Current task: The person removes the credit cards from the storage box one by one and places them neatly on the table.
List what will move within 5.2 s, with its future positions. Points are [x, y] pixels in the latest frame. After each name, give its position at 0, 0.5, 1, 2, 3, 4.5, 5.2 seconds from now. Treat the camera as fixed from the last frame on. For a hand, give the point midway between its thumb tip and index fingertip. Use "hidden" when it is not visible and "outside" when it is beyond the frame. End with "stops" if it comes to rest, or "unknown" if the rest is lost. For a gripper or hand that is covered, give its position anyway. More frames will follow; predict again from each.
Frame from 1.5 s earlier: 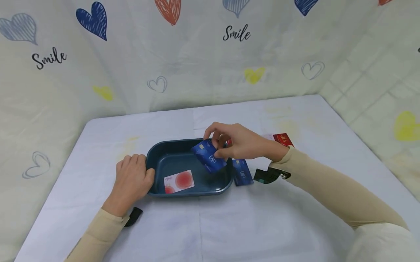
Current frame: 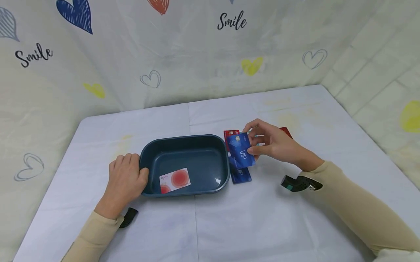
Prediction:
blue VIP card: [241, 150] [249, 155] [253, 156] [257, 164] [240, 178] stops
right hand: [253, 141] [259, 146] [263, 148] [266, 156] [264, 149] [211, 143] [187, 146]

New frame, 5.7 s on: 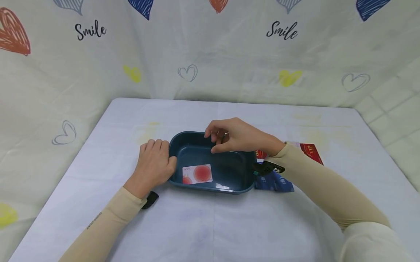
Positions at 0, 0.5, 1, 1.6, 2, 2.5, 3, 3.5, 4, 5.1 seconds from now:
right hand: [215, 145] [203, 152] [198, 159] [200, 167] [199, 170] [200, 174] [201, 174] stops

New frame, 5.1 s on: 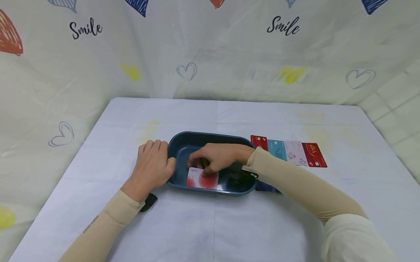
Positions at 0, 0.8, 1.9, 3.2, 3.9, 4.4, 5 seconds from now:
white card with red circles: [202, 179] [202, 178] [203, 175] [220, 163] [243, 159] [259, 157] [276, 156]
right hand: [200, 172] [201, 169] [204, 165] [224, 152] [250, 147] [267, 146] [285, 146]

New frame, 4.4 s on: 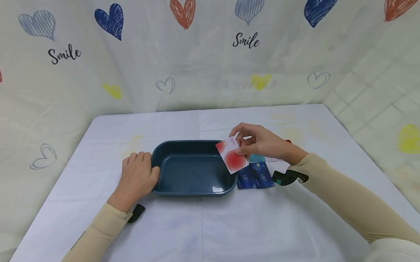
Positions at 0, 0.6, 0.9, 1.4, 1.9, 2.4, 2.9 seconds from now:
white card with red circles: [232, 155] [248, 153] [257, 154] [267, 158] [277, 163] [282, 167] [281, 171]
right hand: [239, 145] [256, 144] [264, 144] [275, 149] [286, 155] [291, 160] [291, 165]

